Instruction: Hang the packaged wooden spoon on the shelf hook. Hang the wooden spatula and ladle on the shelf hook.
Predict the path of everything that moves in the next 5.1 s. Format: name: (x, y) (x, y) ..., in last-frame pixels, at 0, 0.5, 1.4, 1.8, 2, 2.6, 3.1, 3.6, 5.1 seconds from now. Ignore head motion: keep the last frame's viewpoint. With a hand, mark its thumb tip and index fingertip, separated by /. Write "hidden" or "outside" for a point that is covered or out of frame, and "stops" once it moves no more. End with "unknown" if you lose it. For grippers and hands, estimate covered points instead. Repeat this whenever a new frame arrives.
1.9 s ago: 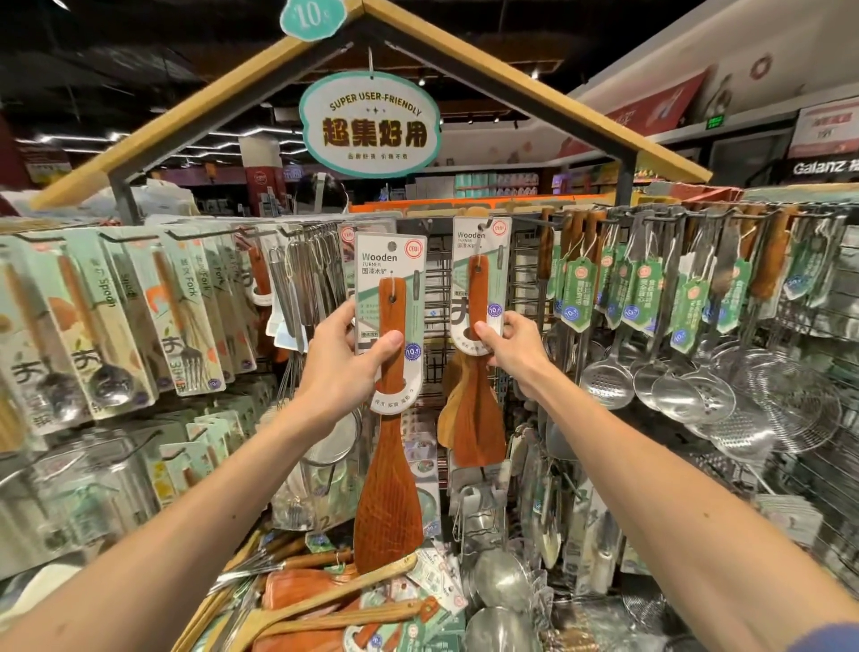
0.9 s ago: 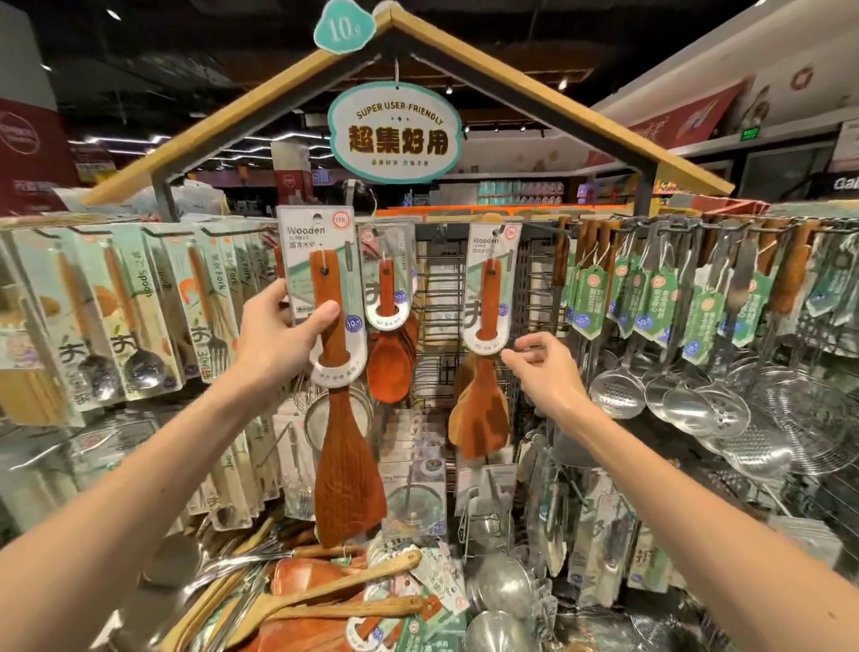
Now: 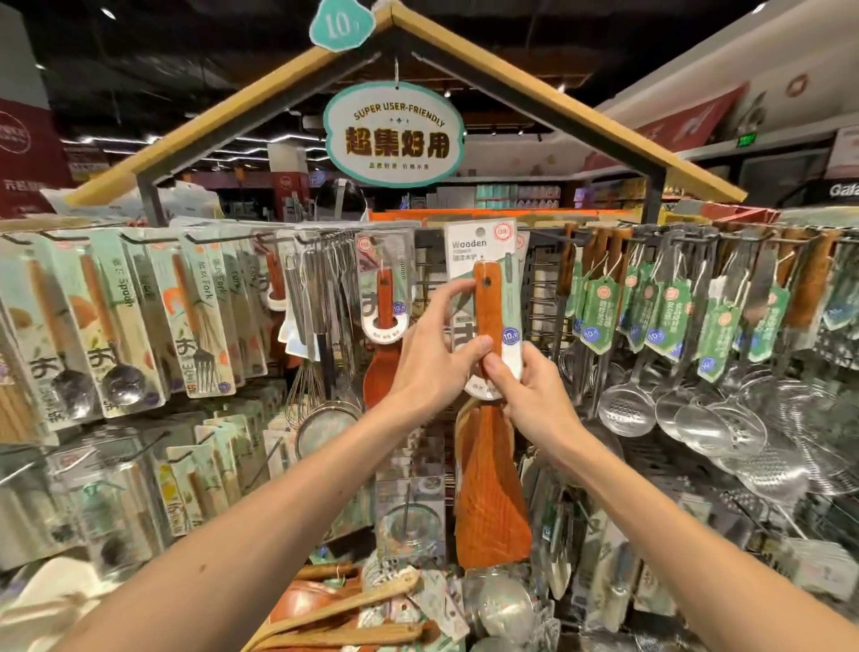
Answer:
packaged reddish wooden spatula: (489, 390) (503, 388) (496, 365) (505, 354) (517, 422) stops
long pale wooden spatula: (329, 612) (329, 612) (329, 612) (329, 612) (329, 612) (329, 612) (329, 612) (329, 612) (255, 615)
left hand: (488, 338)/(478, 279) (506, 327)/(499, 269) (483, 329)/(491, 278) (483, 350)/(489, 301) (455, 397)/(460, 394) (281, 642)/outside outside outside (321, 649)/(321, 619)
right hand: (488, 353)/(479, 341) (506, 339)/(500, 334) (493, 339)/(515, 329) (503, 351)/(524, 330) (510, 401)/(522, 385) (352, 647)/outside outside outside outside

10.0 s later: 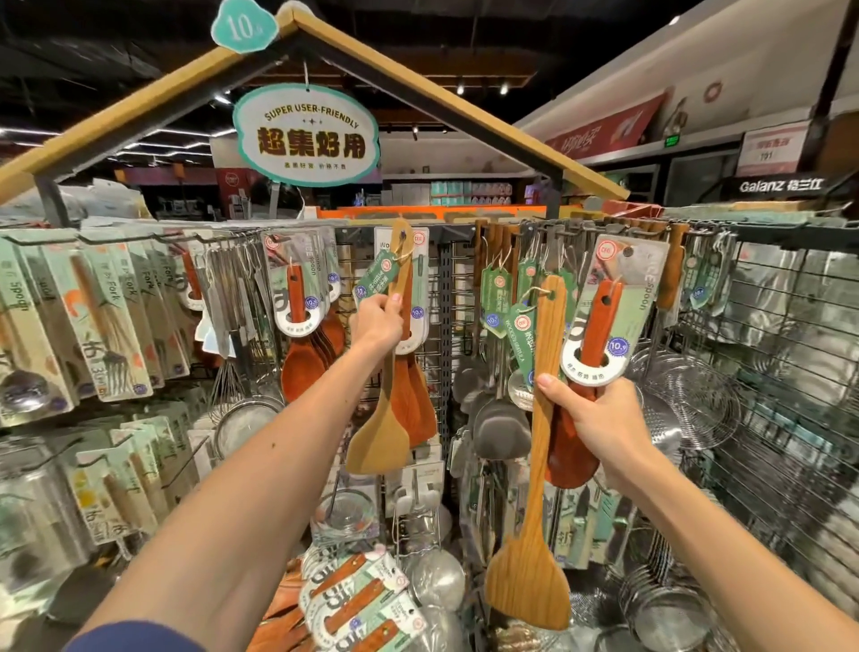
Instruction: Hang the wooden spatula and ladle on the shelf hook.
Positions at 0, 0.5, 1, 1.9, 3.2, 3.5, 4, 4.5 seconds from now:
long pale wooden spatula: (389, 350) (408, 354) (408, 354) hidden hidden hidden hidden hidden
long golden-brown wooden spatula: (540, 450) (503, 478) (431, 486) (406, 351) (422, 350) stops
packaged reddish wooden spoon: (589, 366) (543, 384) (497, 415) (497, 376) (134, 554) (116, 474) (94, 366) (149, 343)
left hand: (395, 292)/(404, 311) (468, 377)/(466, 373) (419, 375)/(421, 381) (402, 275)/(381, 284) (131, 450)/(134, 461) (93, 372)/(102, 381) (43, 270)/(57, 282) (107, 265)/(116, 270)
right hand: (540, 375)/(552, 382) (495, 406)/(497, 393) (467, 404)/(460, 430) (483, 354)/(469, 382) (60, 525)/(129, 532) (63, 419)/(115, 448) (21, 314)/(81, 337) (101, 298)/(132, 320)

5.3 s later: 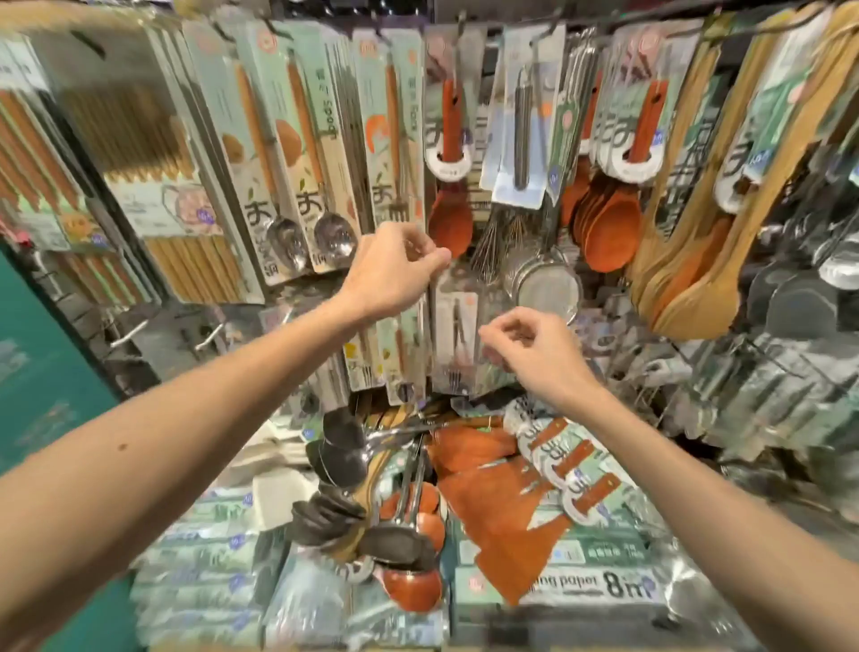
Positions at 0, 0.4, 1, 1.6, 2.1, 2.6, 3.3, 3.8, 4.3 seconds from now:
packaged reddish wooden spatula: (540, 487) (540, 487) (545, 492) (565, 505) (604, 543) (677, 616) (735, 614) (776, 512) (858, 453)
packaged reddish wooden spatula: (561, 522) (561, 522) (564, 523) (577, 521) (637, 552) (744, 625) outside outside outside
left hand: (450, 248)/(438, 266) (452, 523)/(448, 533) (521, 528)/(497, 486) (548, 549)/(534, 543) (603, 609)/(603, 613) (709, 547)/(627, 511) (778, 550)/(733, 500) (774, 425)/(770, 428) (830, 365)/(814, 370)
right hand: (479, 330)/(484, 344) (491, 559)/(499, 566) (540, 529)/(567, 529) (551, 531)/(577, 537) (606, 546)/(593, 547) (662, 594)/(644, 567) (858, 606)/outside outside outside

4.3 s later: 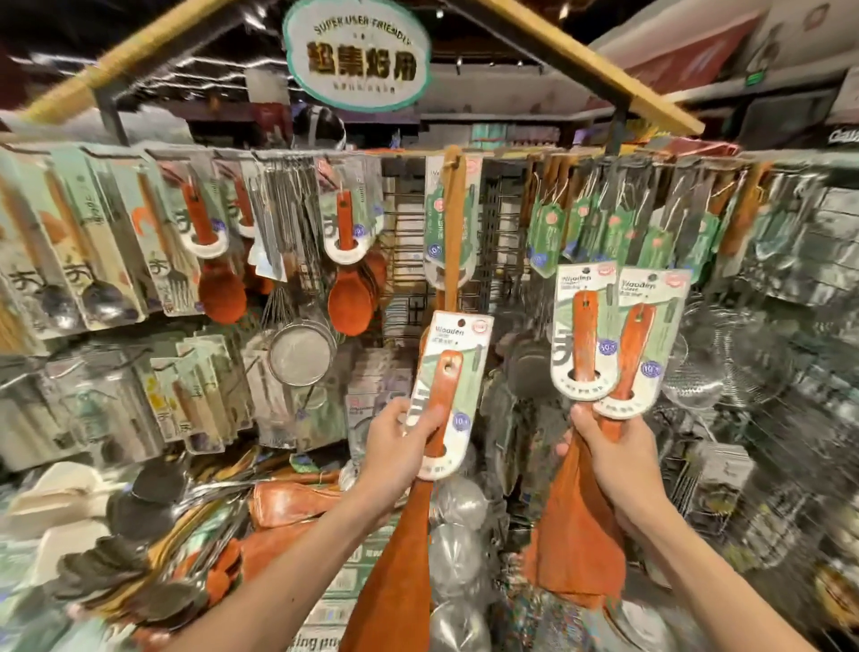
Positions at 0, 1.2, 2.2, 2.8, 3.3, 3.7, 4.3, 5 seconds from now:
packaged reddish wooden spatula: (424, 481) (419, 290) (455, 265) (381, 255) (381, 255) (381, 255) (381, 255) hidden
packaged reddish wooden spatula: (584, 419) (575, 303) (555, 318) (461, 390) (382, 396) (355, 403) (368, 383) (364, 390)
packaged reddish wooden spatula: (615, 419) (603, 311) (584, 323) (487, 390) (468, 405) (486, 309) (463, 301) (457, 276)
left hand: (439, 409)/(436, 414) (436, 206)/(431, 203) (451, 245)/(422, 242) (478, 300)/(467, 285) (422, 331)/(408, 306) (378, 308)/(374, 299) (382, 288)/(381, 276) (348, 297)/(360, 297)
right hand: (574, 408)/(573, 404) (566, 299)/(562, 298) (549, 318)/(539, 340) (446, 383)/(442, 378) (471, 331)/(463, 322) (474, 211)/(473, 210) (459, 210)/(459, 222) (450, 246)/(477, 245)

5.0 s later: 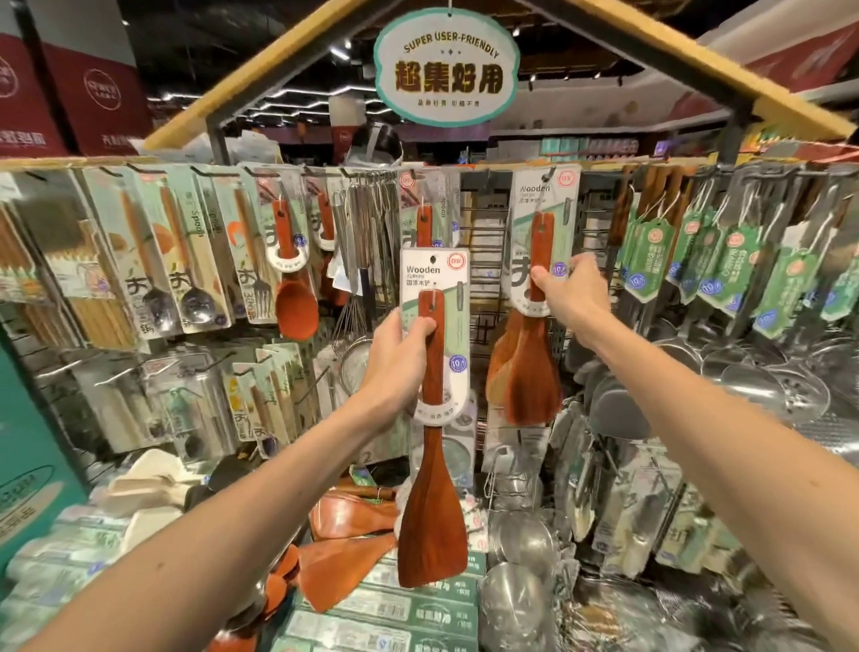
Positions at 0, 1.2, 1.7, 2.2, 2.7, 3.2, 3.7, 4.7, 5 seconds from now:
packaged reddish wooden spatula: (434, 417) (524, 351) (526, 318) (595, 399) stops
packaged reddish wooden spatula: (537, 298) (564, 351) (564, 351) hidden hidden hidden hidden hidden hidden
bunch of packaged reddish wooden spatulas: (373, 548) (373, 548) (373, 548) (373, 548) (373, 548) (372, 537) (380, 541) (401, 603) (389, 602)
packaged reddish wooden spatula: hidden hidden hidden hidden hidden hidden hidden (376, 533) (363, 563)
left hand: (425, 318)/(437, 318) (549, 227)/(555, 196) (531, 260)/(547, 205) (514, 293)/(502, 295) (354, 633)/(329, 651) (326, 558)/(319, 538) (355, 581)/(353, 549) (360, 546)/(367, 522) (347, 592)/(346, 583)
right hand: (533, 266)/(562, 265) (539, 268)/(558, 228) (542, 294)/(553, 236) (535, 362)/(543, 351) (417, 636)/outside (355, 573)/(369, 575) (360, 554)/(368, 556) (381, 605)/(387, 603) (375, 590)/(369, 601)

